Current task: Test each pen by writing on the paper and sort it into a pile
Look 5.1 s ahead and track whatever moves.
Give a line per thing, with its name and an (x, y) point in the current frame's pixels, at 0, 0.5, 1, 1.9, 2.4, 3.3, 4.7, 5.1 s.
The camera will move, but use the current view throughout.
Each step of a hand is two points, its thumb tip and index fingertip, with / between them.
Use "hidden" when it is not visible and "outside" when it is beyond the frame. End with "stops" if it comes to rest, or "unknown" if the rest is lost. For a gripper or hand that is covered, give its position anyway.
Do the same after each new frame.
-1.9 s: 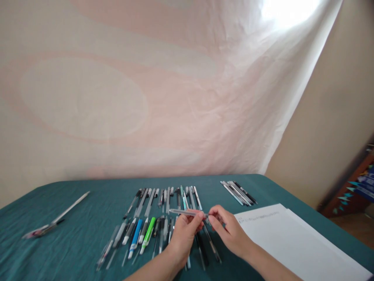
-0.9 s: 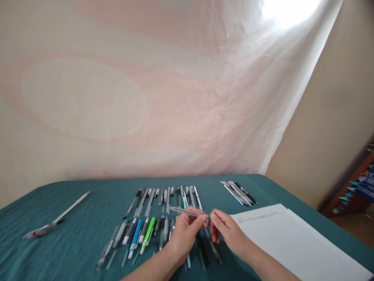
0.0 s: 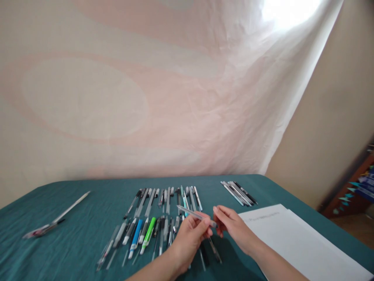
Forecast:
clear gel pen: (196, 216) (213, 226) (239, 196) (267, 211) (269, 212) (270, 211) (262, 213) (262, 213)
left hand: (210, 220)/(211, 223) (217, 227)/(223, 240) (229, 267)/(235, 263) (226, 278)/(226, 259) (228, 277)/(227, 260) (227, 271)/(230, 259) (229, 274)/(228, 260) (230, 275)/(228, 260)
right hand: (215, 209)/(214, 222) (213, 224)/(205, 219) (231, 198)/(226, 195) (254, 210)/(251, 212) (255, 211)/(254, 212) (256, 212)/(259, 218) (250, 214)/(253, 220) (250, 214)/(252, 220)

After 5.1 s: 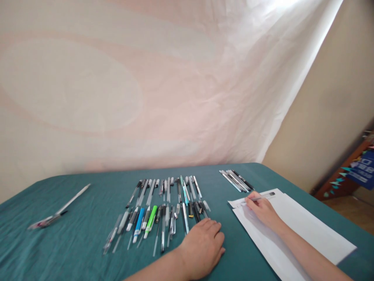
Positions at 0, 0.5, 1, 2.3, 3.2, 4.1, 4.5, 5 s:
clear gel pen: (258, 198) (258, 197) (258, 198) (258, 198) (263, 197) (213, 204) (218, 205) (220, 217)
left hand: (228, 253)/(226, 240) (228, 252)/(226, 239) (227, 249)/(227, 239) (225, 250)/(227, 238) (225, 250)/(226, 238) (220, 232)/(218, 234) (207, 213)/(210, 208) (206, 208)/(208, 206)
right hand: (247, 200)/(249, 205) (247, 199)/(248, 204) (248, 198)/(249, 204) (248, 198)/(250, 204) (250, 196)/(252, 203) (208, 204)/(207, 198) (212, 206)/(211, 199) (211, 211)/(209, 206)

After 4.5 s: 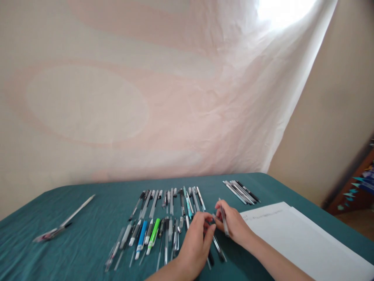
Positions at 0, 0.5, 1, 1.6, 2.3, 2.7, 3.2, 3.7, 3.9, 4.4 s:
clear gel pen: (224, 219) (227, 231) (230, 237) (228, 239) (222, 236) (207, 219) (209, 220) (208, 220) (206, 218) (215, 202)
clear pen cap: (212, 222) (211, 220) (200, 208) (206, 215) (203, 213) (195, 206) (196, 205) (196, 206) (194, 206) (202, 193)
left hand: (212, 226)/(215, 221) (211, 222)/(213, 219) (199, 206)/(197, 205) (202, 209)/(202, 211) (209, 215)/(201, 208) (201, 208)/(191, 200) (208, 214)/(192, 200) (207, 213)/(192, 200) (203, 211)/(188, 200) (201, 210)/(194, 205)
right hand: (217, 219)/(216, 211) (216, 225)/(214, 219) (220, 231)/(215, 221) (218, 233)/(215, 228) (213, 233)/(210, 225) (217, 232)/(208, 225) (215, 234)/(207, 231) (214, 234)/(206, 231) (213, 233)/(204, 226) (223, 207)/(221, 209)

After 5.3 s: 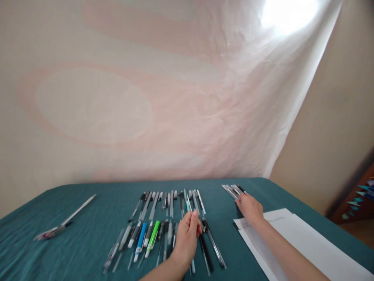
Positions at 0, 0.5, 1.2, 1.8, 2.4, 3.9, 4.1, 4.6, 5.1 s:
pen with black grip: (215, 247) (215, 247) (218, 234) (226, 236) (224, 230) (197, 223) (200, 225) (198, 225) (196, 225)
thin ink refill: hidden hidden hidden hidden hidden (220, 200) (221, 203) (220, 205) (214, 210)
left hand: (198, 211)/(200, 228) (198, 213)/(198, 218) (202, 214)/(202, 224) (203, 216)/(204, 224) (215, 232)/(212, 226) (192, 225)/(197, 217) stops
right hand: (238, 200)/(241, 201) (236, 198)/(238, 200) (218, 240)/(215, 231) (230, 241)/(224, 237) (218, 229)/(219, 230) (220, 200)/(220, 202) (222, 202)/(221, 204) (220, 206)/(220, 207) (208, 220)/(206, 216)

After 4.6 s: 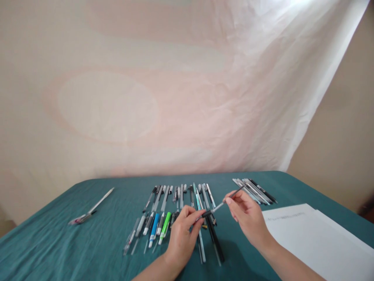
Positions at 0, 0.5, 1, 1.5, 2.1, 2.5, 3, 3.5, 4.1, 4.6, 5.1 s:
small pen tip cone: hidden hidden hidden hidden hidden (225, 205) (218, 208) (216, 213) (214, 215) (215, 215) hidden
right hand: (228, 199)/(228, 200) (217, 212)/(214, 209) (217, 223)/(215, 221) (217, 223)/(217, 225) (218, 220)/(218, 222) (226, 206)/(226, 205) (223, 210)/(222, 210) (222, 216)/(219, 217) (220, 215)/(218, 218) (218, 216)/(220, 219) (218, 216)/(220, 222)

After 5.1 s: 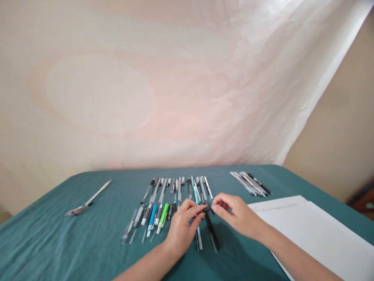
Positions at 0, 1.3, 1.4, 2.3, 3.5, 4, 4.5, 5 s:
pen with black grip: (202, 212) (211, 214) (211, 217) (285, 205) (280, 205) (281, 205) (285, 204) (272, 217)
left hand: (202, 214)/(209, 207) (204, 217)/(210, 210) (204, 219)/(211, 213) (216, 236)/(220, 234) (218, 237)/(221, 239) stops
right hand: (215, 207)/(217, 212) (214, 217)/(217, 216) (214, 219)/(217, 220) (265, 202)/(263, 203) (265, 203)/(269, 209) (266, 203)/(270, 209) (267, 201)/(269, 207) (252, 206)/(245, 204)

